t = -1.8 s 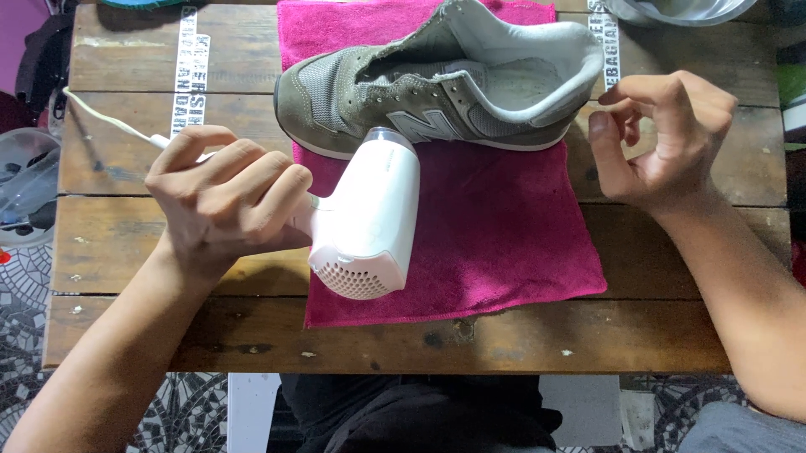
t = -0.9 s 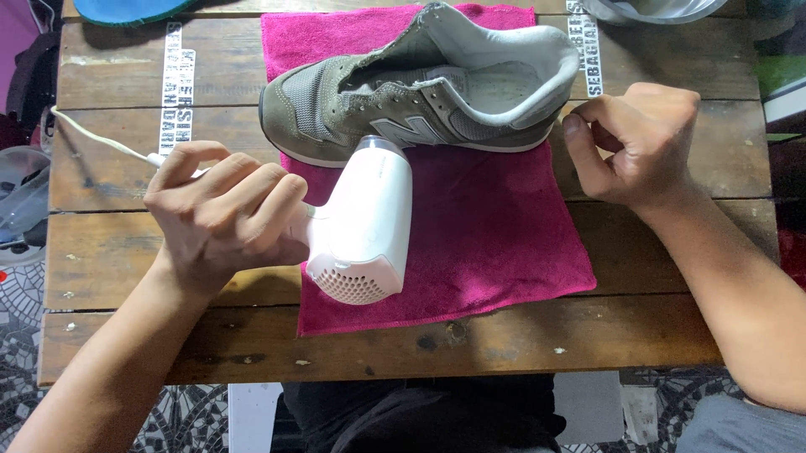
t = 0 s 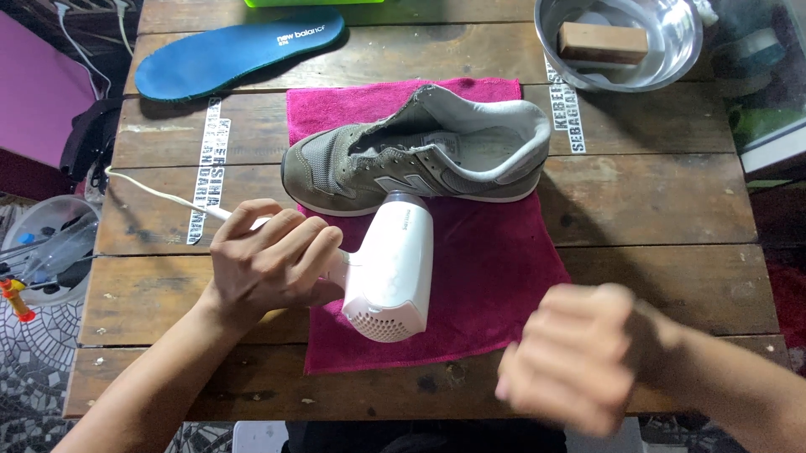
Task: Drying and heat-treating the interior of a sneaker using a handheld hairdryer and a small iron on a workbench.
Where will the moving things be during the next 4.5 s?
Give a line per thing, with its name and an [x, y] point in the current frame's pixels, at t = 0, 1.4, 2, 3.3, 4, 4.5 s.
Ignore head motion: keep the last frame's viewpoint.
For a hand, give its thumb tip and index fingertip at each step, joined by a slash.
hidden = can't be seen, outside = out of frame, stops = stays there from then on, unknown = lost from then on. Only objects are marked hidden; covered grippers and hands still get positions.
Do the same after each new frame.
white and pink hair dryer: [382, 268] [357, 244] [386, 254] [417, 269] [425, 269] [443, 289]
left hand: [343, 264]/[323, 247] [298, 200]/[299, 235] [316, 211]/[321, 248] [357, 219]/[356, 248] [368, 218]/[369, 244] [394, 240]/[380, 263]
right hand: [487, 380]/[541, 372] [455, 452]/[474, 450] [461, 447]/outside [459, 452]/outside [459, 445]/[475, 451] [465, 445]/[475, 449]

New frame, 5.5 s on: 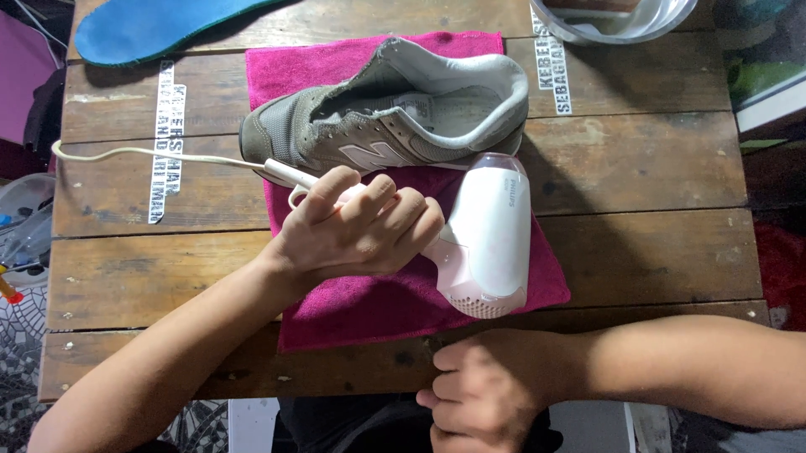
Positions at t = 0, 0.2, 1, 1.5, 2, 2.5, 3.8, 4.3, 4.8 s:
white and pink hair dryer: [479, 239] [477, 241] [482, 235] [482, 236] [485, 237] [485, 235] [487, 233] [494, 231] [494, 230]
right hand: [423, 410]/[457, 422] [416, 351]/[442, 388] [443, 334]/[435, 307] [435, 338]/[420, 335] [420, 345]/[408, 323] [419, 331]/[411, 308] [422, 325]/[413, 298] [430, 318]/[424, 283] [430, 294]/[428, 273]

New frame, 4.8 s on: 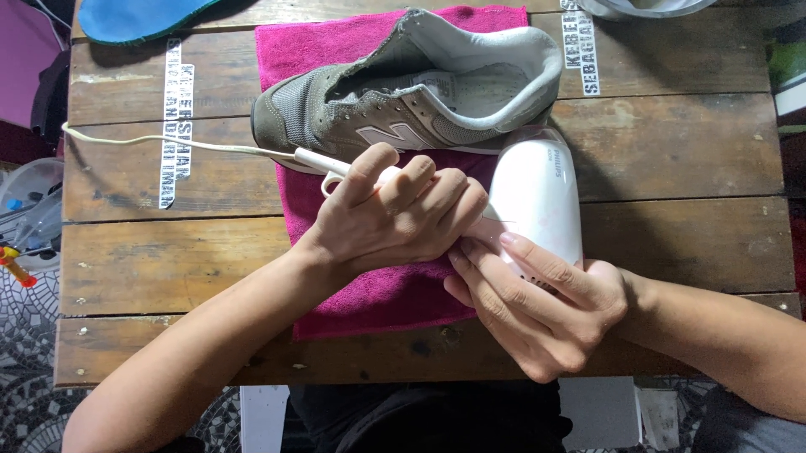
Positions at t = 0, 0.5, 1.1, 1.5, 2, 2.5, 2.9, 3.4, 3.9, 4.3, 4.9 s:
left hand: [455, 180]/[444, 197] [456, 182]/[445, 198] [460, 183]/[444, 199] [453, 183]/[444, 199] [461, 176]/[454, 186] [462, 175]/[453, 190] [463, 178]/[451, 193] [463, 178]/[450, 196] [476, 185]/[447, 200] [462, 184]/[446, 203] [464, 184]/[444, 205]
right hand: [456, 282]/[452, 260] [453, 284]/[457, 265] [463, 288]/[454, 269] [465, 289]/[455, 267] [471, 286]/[455, 260] [481, 293]/[459, 262] [485, 296]/[459, 263] [479, 289]/[461, 265] [483, 296]/[461, 266] stops

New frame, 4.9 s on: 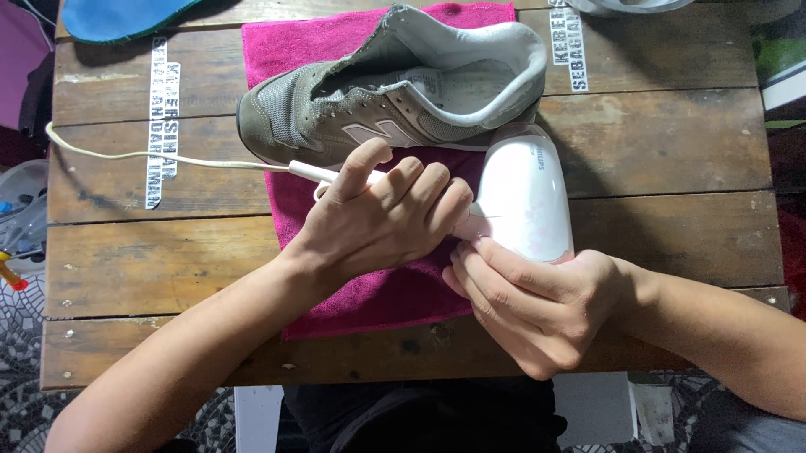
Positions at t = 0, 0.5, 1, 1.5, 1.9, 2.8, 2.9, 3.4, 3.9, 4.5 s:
left hand: [449, 181]/[431, 202] [450, 183]/[430, 203] [458, 188]/[430, 207] [456, 190]/[429, 209] [454, 191]/[426, 212] [462, 196]/[425, 211] [461, 195]/[424, 212] [450, 196]/[421, 214] [454, 185]/[430, 205] [454, 187]/[430, 207]
right hand: [467, 296]/[451, 269] [464, 297]/[451, 270] [463, 296]/[452, 270] [460, 293]/[454, 272] [458, 291]/[453, 273] [445, 286]/[450, 271] [438, 290]/[451, 271] [437, 298]/[447, 273] [442, 290]/[455, 264] [440, 290]/[457, 266]

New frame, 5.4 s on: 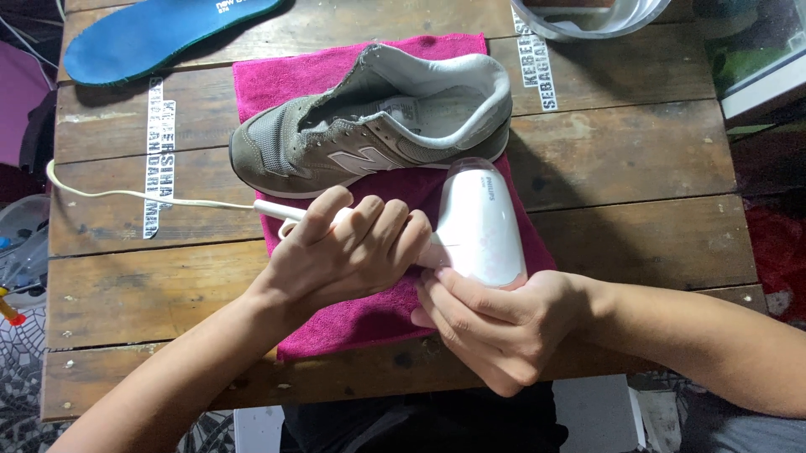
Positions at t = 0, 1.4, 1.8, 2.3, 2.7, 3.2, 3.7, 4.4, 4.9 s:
white and pink hair dryer: [474, 237] [353, 253] [319, 250] [303, 247] [246, 216] [251, 218] [260, 228] [273, 229] [279, 231]
grey New Balance sneaker: [371, 122] [371, 122] [371, 122] [371, 122] [368, 121] [367, 119] [363, 117] [361, 106] [369, 107]
left hand: [414, 221]/[395, 237] [291, 229]/[291, 232] [252, 215]/[257, 226] [251, 197]/[248, 209] [191, 160]/[204, 190] [191, 165]/[202, 197] [203, 193]/[211, 196] [216, 193]/[221, 205] [218, 191]/[230, 204]
right hand: [418, 325]/[422, 298] [425, 314]/[387, 345] [437, 353]/[393, 344] [472, 172]/[521, 104] [451, 159]/[503, 61] [457, 157]/[504, 63] [449, 158]/[496, 61] [441, 151]/[487, 67] [447, 157]/[494, 72]

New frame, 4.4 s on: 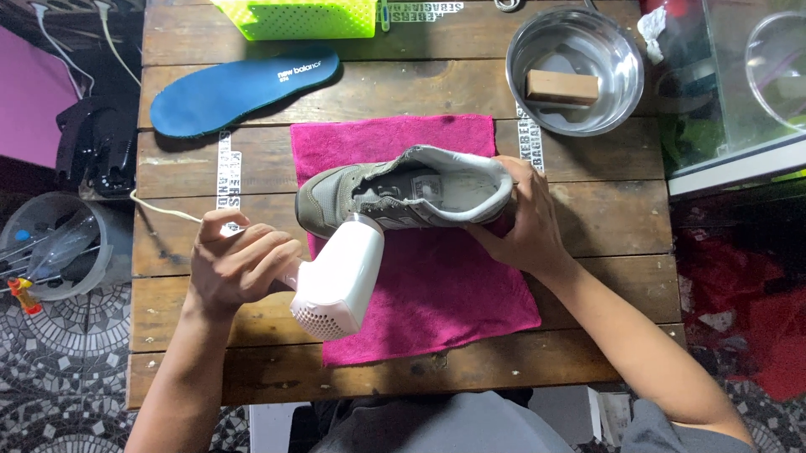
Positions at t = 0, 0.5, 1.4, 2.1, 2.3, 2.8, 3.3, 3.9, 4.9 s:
white and pink hair dryer: [334, 277] [340, 281] [437, 302] [511, 306] [520, 314] [534, 301] [518, 296] stops
grey New Balance sneaker: [404, 195] [409, 195] [415, 222] [415, 222] [415, 222] [415, 222] [415, 222] [406, 214] [403, 219]
left hand: [300, 254]/[294, 255] [304, 254]/[302, 256] [387, 275]/[380, 286] [468, 303]/[459, 304] [487, 316]/[471, 302] [475, 339]/[486, 302] [441, 269]/[433, 140] [464, 232]/[440, 174] [458, 232]/[456, 174]
right hand: [456, 221]/[494, 165] [459, 223]/[498, 166] [520, 330]/[504, 346] [480, 339]/[467, 298] [490, 332]/[465, 301] [510, 321]/[473, 278] [496, 315]/[480, 294] stops

